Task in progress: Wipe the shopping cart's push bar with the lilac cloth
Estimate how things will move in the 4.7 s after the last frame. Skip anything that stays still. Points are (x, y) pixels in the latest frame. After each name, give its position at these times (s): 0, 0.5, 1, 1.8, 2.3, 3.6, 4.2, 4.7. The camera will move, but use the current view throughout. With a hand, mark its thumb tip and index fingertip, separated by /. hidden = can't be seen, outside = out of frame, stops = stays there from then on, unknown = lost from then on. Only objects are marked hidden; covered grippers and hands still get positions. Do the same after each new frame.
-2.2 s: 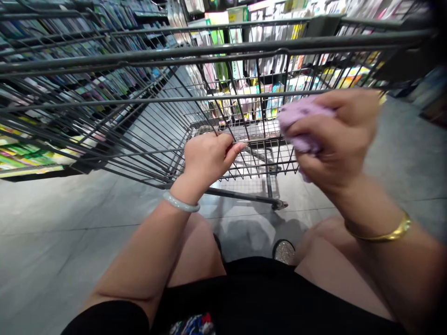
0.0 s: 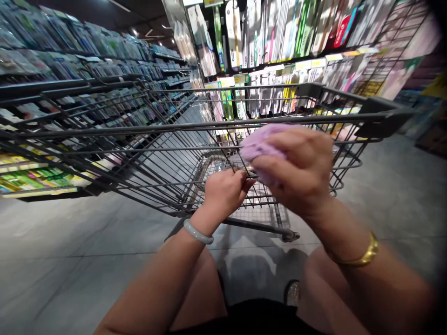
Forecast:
lilac cloth: (264, 149) (291, 139) (278, 142) (226, 136) (208, 129) (256, 122) (237, 144) (262, 123)
left hand: (251, 179)/(240, 181) (255, 184)/(249, 174) (232, 174)/(236, 169) (200, 114)/(199, 127) (197, 113)/(197, 136) (215, 109)/(212, 132) stops
right hand: (261, 165)/(253, 159) (276, 156)/(277, 144) (267, 152)/(260, 142) (228, 146)/(217, 136) (206, 130)/(194, 122) (253, 137)/(244, 126) (238, 157)/(226, 148) (261, 138)/(252, 125)

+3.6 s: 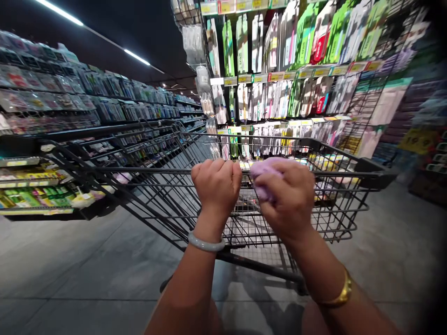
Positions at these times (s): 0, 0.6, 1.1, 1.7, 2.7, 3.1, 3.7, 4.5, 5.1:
lilac cloth: (266, 177) (252, 191) (271, 178) (298, 177) (295, 177) (328, 171) (292, 176) (314, 175) (304, 175)
right hand: (264, 186)/(258, 179) (253, 200)/(245, 193) (270, 188)/(263, 179) (291, 176)/(292, 165) (289, 178)/(290, 165) (324, 167)/(325, 158) (288, 180)/(288, 169) (309, 172)/(310, 166) (295, 175)/(297, 169)

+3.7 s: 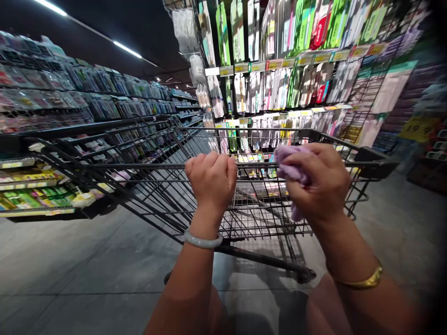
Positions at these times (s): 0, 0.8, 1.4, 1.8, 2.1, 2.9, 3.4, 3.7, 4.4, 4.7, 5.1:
lilac cloth: (292, 167) (314, 165) (304, 166) (265, 173) (306, 165) (278, 172) (284, 169) (300, 167) (287, 169) stops
right hand: (287, 172)/(287, 161) (309, 163)/(310, 157) (295, 167)/(297, 160) (263, 186)/(257, 175) (302, 163)/(302, 156) (275, 179)/(271, 170) (281, 175)/(278, 167) (295, 167)/(296, 157) (285, 174)/(282, 166) (283, 173)/(284, 165) (284, 176)/(282, 169)

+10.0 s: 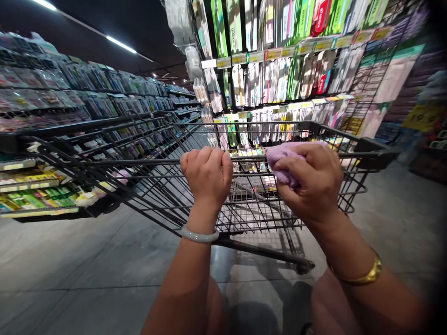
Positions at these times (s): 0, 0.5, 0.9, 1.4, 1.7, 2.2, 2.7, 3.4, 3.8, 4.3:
lilac cloth: (284, 163) (288, 163) (293, 162) (298, 162) (297, 162) (297, 162) (292, 162) stops
right hand: (282, 173)/(279, 166) (285, 171)/(284, 164) (287, 166)/(288, 160) (293, 164)/(295, 157) (291, 166)/(292, 159) (291, 166)/(293, 158) (288, 173)/(285, 165) (288, 173)/(285, 165) stops

